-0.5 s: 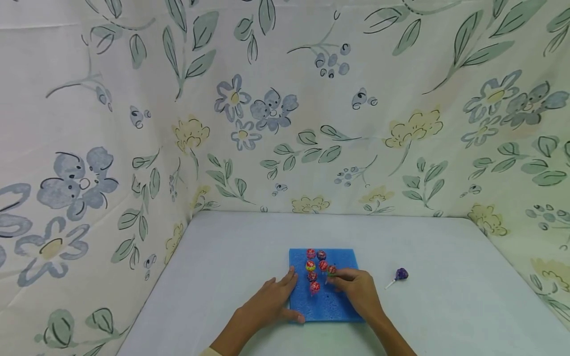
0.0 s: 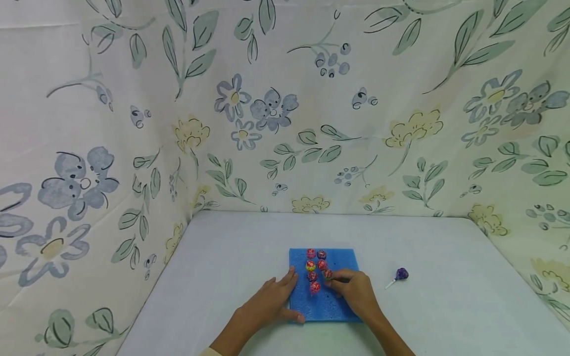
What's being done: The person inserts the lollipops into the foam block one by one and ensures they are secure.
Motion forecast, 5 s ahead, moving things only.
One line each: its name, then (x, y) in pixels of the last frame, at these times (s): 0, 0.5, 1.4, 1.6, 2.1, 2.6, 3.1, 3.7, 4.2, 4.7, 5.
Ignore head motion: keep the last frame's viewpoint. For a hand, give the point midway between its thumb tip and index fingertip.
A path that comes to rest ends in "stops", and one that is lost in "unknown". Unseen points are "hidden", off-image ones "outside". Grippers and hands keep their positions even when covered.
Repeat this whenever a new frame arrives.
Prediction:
purple lollipop: (402, 274) (402, 274) (402, 274) (402, 274) (402, 274) (402, 274) (402, 274) (401, 274) (402, 273) (409, 269) (409, 265)
right hand: (326, 284) (326, 285) (343, 275) (353, 274) (372, 272) (391, 270) (403, 268) (405, 272) (406, 274) (409, 269) (410, 263)

